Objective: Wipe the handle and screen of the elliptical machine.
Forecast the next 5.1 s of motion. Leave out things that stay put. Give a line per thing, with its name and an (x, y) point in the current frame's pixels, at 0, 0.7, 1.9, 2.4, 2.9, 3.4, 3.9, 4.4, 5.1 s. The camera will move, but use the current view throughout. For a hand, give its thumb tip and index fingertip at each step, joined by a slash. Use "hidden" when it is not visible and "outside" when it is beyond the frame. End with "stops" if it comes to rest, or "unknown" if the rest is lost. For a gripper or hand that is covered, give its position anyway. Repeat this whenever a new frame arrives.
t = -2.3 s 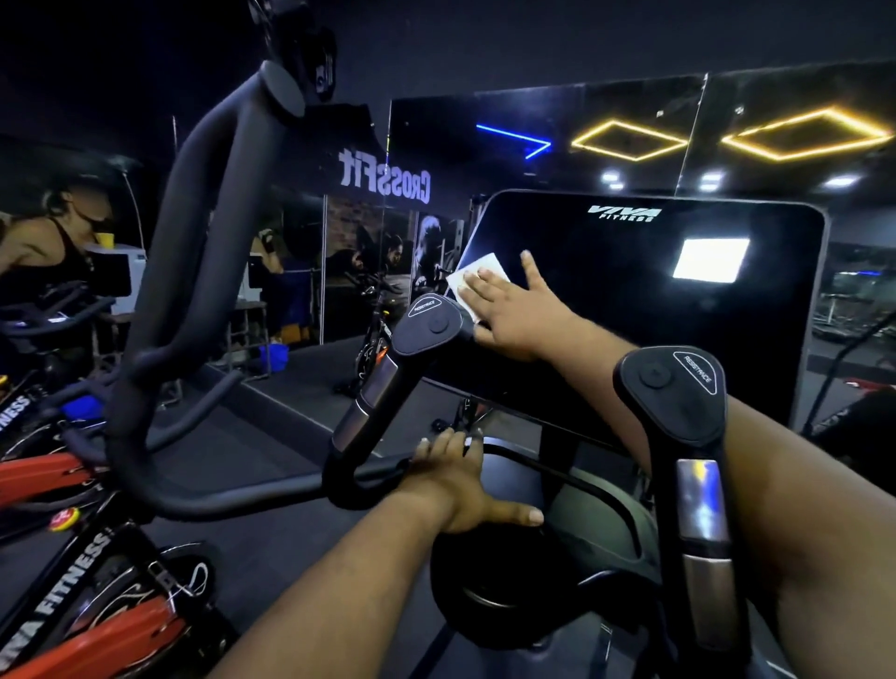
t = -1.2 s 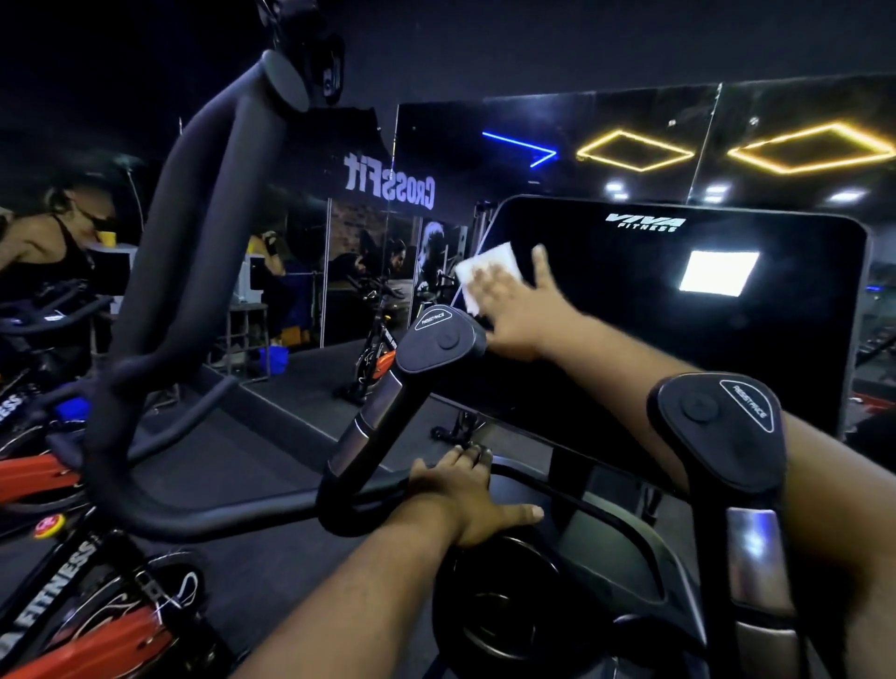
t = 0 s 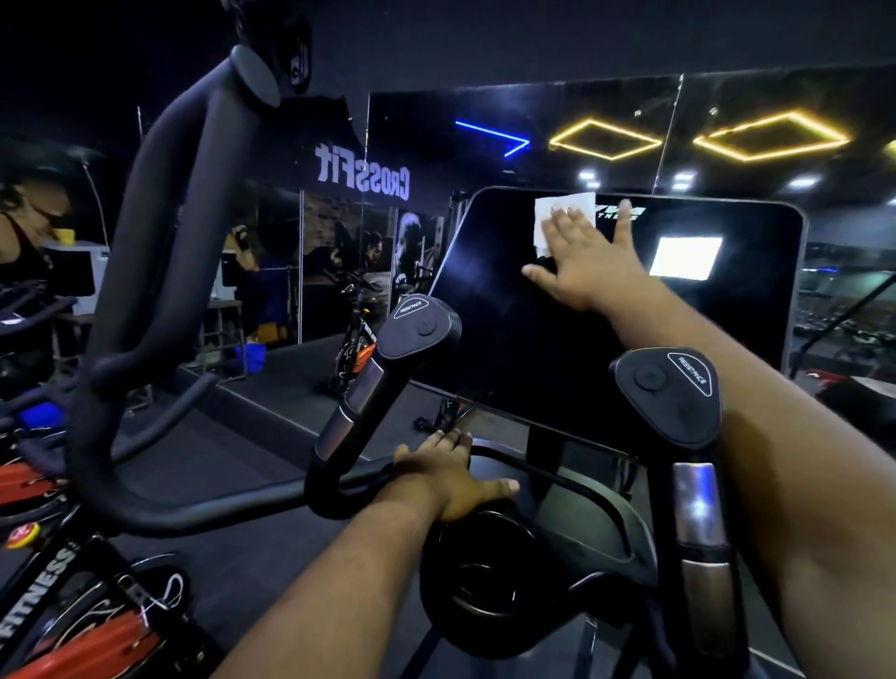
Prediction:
white folded paper wipe: (564, 223) (592, 229) (533, 371) (703, 220) (554, 388) (728, 240) (739, 382) (763, 247) (693, 401)
right hand: (529, 264)/(550, 216) (554, 268)/(579, 220) (510, 427)/(523, 376) (643, 260)/(687, 214) (543, 454)/(548, 398) (669, 279)/(713, 230) (705, 447)/(703, 374) (675, 296)/(752, 237) (645, 470)/(641, 391)

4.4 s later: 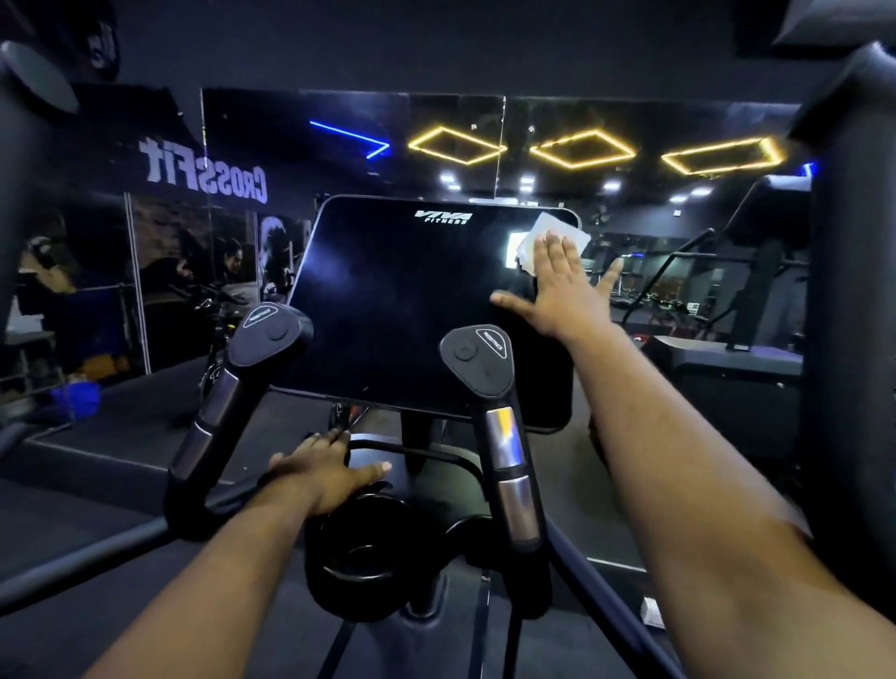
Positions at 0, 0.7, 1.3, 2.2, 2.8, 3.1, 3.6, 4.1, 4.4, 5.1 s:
white folded paper wipe: (552, 244) (512, 367) (344, 365) (399, 299) (480, 386) (549, 416) outside hidden hidden hidden
left hand: (386, 461)/(345, 424) (386, 462)/(344, 428) (388, 463)/(345, 424) (385, 460)/(341, 424) (384, 487)/(347, 452) (398, 557)/(357, 503) outside unknown
right hand: (496, 286)/(547, 236) (482, 426)/(479, 365) (363, 403)/(333, 372) (395, 339)/(387, 295) (484, 438)/(462, 386) (569, 444)/(555, 446) outside unknown

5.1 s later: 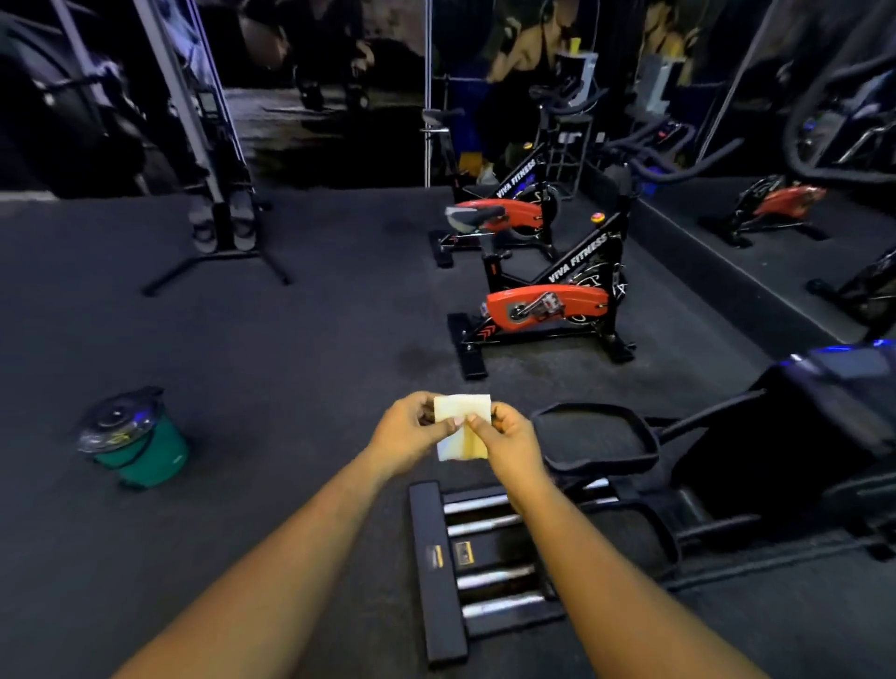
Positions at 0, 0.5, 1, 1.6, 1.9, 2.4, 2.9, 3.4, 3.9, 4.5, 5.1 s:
white folded paper wipe: (462, 426) (395, 333) (390, 254) (428, 200) (475, 197) (577, 200) (680, 168) (829, 40) outside outside outside
left hand: (459, 421)/(448, 407) (381, 332)/(377, 335) (380, 248)/(379, 253) (425, 192)/(423, 193) (478, 187)/(480, 187) (575, 191)/(577, 193) (687, 161)/(687, 159) (832, 28)/(834, 24) outside outside outside
right hand: (471, 420)/(469, 414) (404, 328)/(403, 324) (399, 251)/(401, 252) (429, 209)/(433, 212) (474, 193)/(496, 202) (576, 199)/(584, 201) (675, 169)/(684, 165) (833, 44)/(837, 31) outside outside outside

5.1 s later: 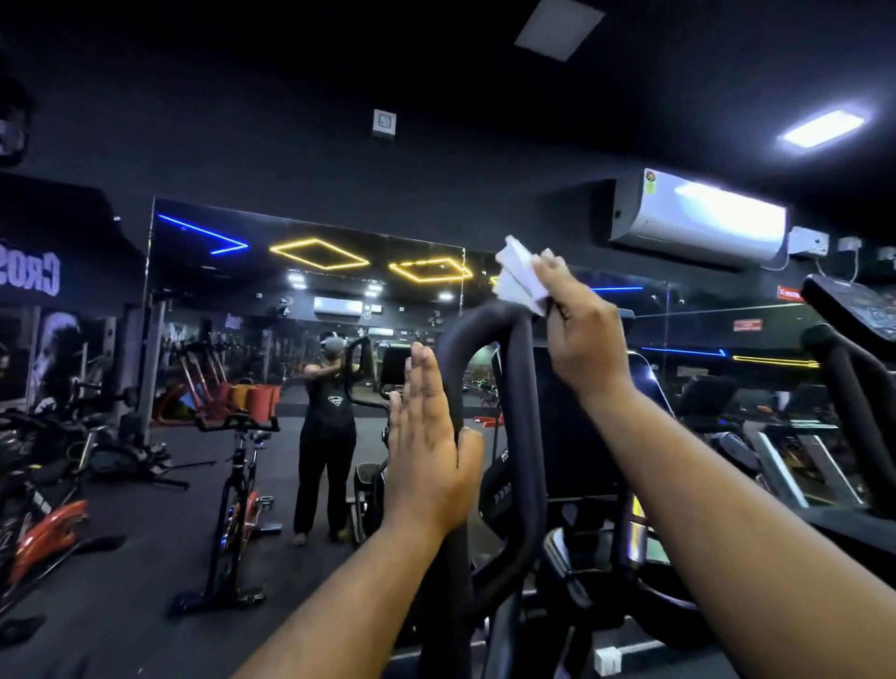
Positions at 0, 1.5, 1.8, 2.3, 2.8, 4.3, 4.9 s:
white folded paper wipe: (521, 276) (515, 443) (530, 355) (559, 304) (452, 427) (454, 618) (529, 468)
left hand: (463, 423)/(423, 349) (474, 432)/(438, 357) (469, 432)/(437, 356) (473, 426)/(443, 356) (441, 497)/(382, 401) (448, 656)/(427, 483) (467, 588)/(461, 480)
right hand: (561, 312)/(545, 261) (549, 485)/(511, 472) (535, 400)/(513, 355) (570, 340)/(555, 302) (463, 494)/(431, 452) outside/(447, 658) (551, 554)/(521, 495)

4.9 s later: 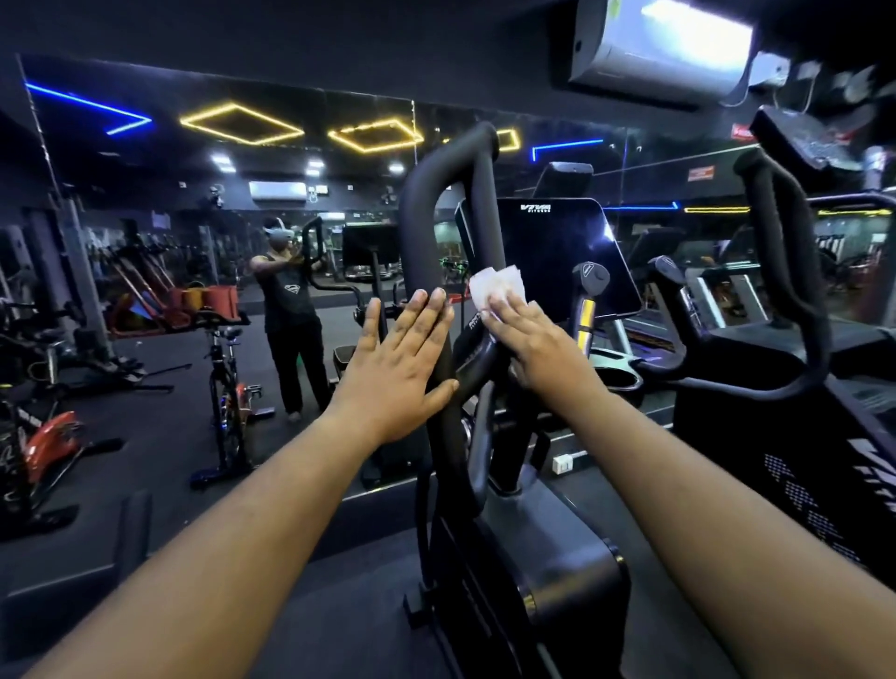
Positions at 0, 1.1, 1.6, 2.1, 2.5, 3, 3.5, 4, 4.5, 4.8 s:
white folded paper wipe: (497, 291) (482, 467) (482, 438) (474, 475) (468, 450) (444, 423) (472, 366) (511, 276) (495, 245) (500, 283)
left hand: (455, 373)/(442, 300) (463, 421)/(461, 362) (459, 421)/(458, 363) (461, 421)/(459, 366) (446, 415)/(436, 355) (411, 422)/(417, 366) (415, 397)/(413, 341) (467, 346)/(448, 281) (454, 347)/(439, 280) (455, 346)/(435, 280)
right hand: (517, 353)/(491, 314) (472, 526)/(478, 468) (468, 523)/(474, 435) (473, 532)/(466, 474) (473, 482)/(468, 441) (456, 483)/(434, 442) (441, 414)/(460, 365) (475, 338)/(514, 276) (465, 302)/(491, 245) (480, 335)/(491, 284)

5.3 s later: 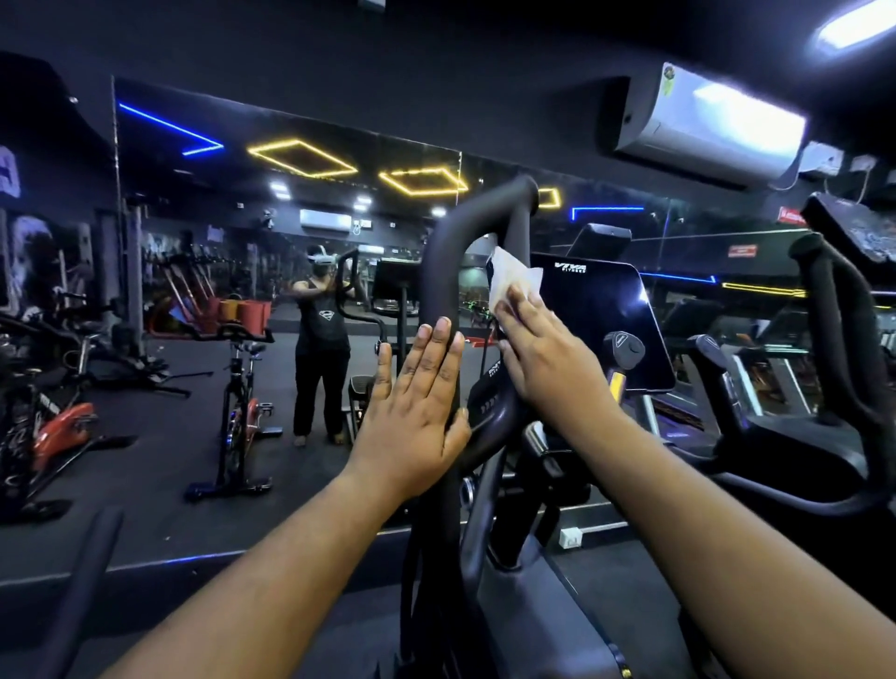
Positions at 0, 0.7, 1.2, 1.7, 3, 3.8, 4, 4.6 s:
white folded paper wipe: (512, 281) (518, 172) (432, 227) (487, 270) (438, 541) outside outside outside
left hand: (461, 410)/(452, 336) (459, 411)/(452, 335) (460, 410)/(437, 333) (459, 433)/(423, 357) (419, 580)/(418, 490) outside outside outside/(580, 660)
right hand: (503, 339)/(506, 305) (533, 209)/(525, 177) (468, 283)/(434, 226) (532, 325)/(502, 276) (460, 591)/(441, 552) outside outside outside

